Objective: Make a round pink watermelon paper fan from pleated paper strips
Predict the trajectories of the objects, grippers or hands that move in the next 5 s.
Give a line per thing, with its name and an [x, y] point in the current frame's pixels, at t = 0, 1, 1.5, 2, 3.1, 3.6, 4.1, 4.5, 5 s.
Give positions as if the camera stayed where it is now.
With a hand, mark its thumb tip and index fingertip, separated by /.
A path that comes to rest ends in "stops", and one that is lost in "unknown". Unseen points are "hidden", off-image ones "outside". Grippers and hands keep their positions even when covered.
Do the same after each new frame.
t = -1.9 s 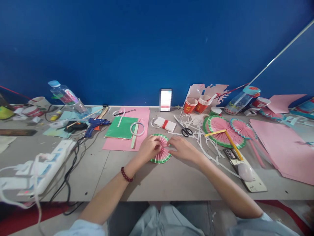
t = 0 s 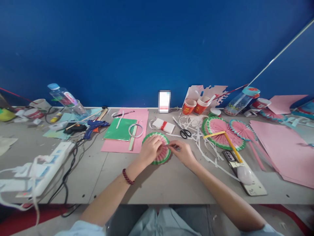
small pink and green pleated paper fan: [157, 148] [158, 154] [157, 157] [158, 153] [161, 146] [158, 147] [157, 147] [157, 146] [156, 144]
left hand: [162, 146]/[162, 147] [161, 142]/[162, 141] [156, 144]/[156, 146] [162, 144]/[163, 144] [163, 144]/[164, 144] [163, 145]/[164, 145] [164, 145]/[167, 144] stops

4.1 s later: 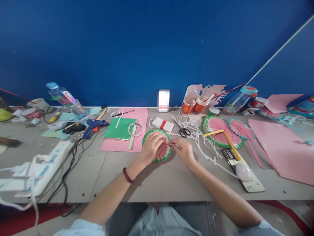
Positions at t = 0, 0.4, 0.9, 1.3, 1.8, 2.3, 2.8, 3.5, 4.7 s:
small pink and green pleated paper fan: [157, 146] [156, 145] [155, 142] [158, 142] [158, 142] [160, 138] [161, 135] stops
left hand: [164, 144]/[166, 143] [165, 145]/[166, 143] [165, 145]/[167, 143] [163, 143]/[164, 141] [162, 144]/[164, 142] [159, 140]/[160, 138] [158, 137]/[148, 125] [151, 130]/[154, 129] [149, 131]/[148, 129]
right hand: [170, 144]/[168, 144] [169, 145]/[168, 145] [168, 146]/[168, 146] [171, 143]/[170, 145] [170, 145]/[168, 146] [171, 144]/[170, 145] [175, 143]/[174, 144] [175, 140]/[175, 143] [178, 138]/[177, 139]

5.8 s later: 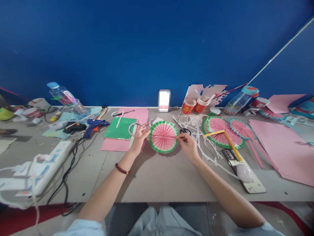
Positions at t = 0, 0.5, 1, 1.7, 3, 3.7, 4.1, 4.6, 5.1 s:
small pink and green pleated paper fan: [163, 137] [162, 141] [159, 149] stops
thin white tape roll: [135, 130] [135, 130] [135, 130] [135, 130] [141, 120] [147, 115] stops
narrow pale green paper strip: [132, 136] [132, 136] [132, 136] [132, 136] [132, 136] [133, 132] [134, 130] [132, 121] [139, 113]
left hand: [150, 131]/[150, 125] [151, 133]/[155, 131] [154, 139]/[157, 132] [156, 142]/[161, 137] [138, 123]/[141, 119] [143, 118]/[146, 117] [134, 135]/[132, 135] [134, 123]/[133, 121] [134, 116]/[139, 117]
right hand: [178, 138]/[177, 139] [176, 138]/[175, 140] [168, 146]/[169, 146] [168, 149]/[167, 143] [172, 144]/[168, 142] stops

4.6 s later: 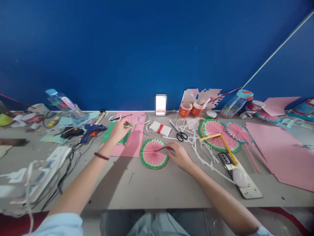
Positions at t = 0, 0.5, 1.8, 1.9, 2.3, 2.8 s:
narrow pale green paper strip: [129, 126] [136, 117] [132, 119] stops
left hand: [131, 127]/[130, 125] [132, 120]/[136, 120] [129, 140]/[131, 135] [129, 140]/[132, 136] [128, 139]/[130, 137] [124, 136]/[126, 134]
right hand: [168, 150]/[164, 148] [168, 150]/[164, 148] [159, 157]/[154, 155] [155, 160]/[150, 157] [143, 139]/[141, 139] [136, 135]/[132, 135]

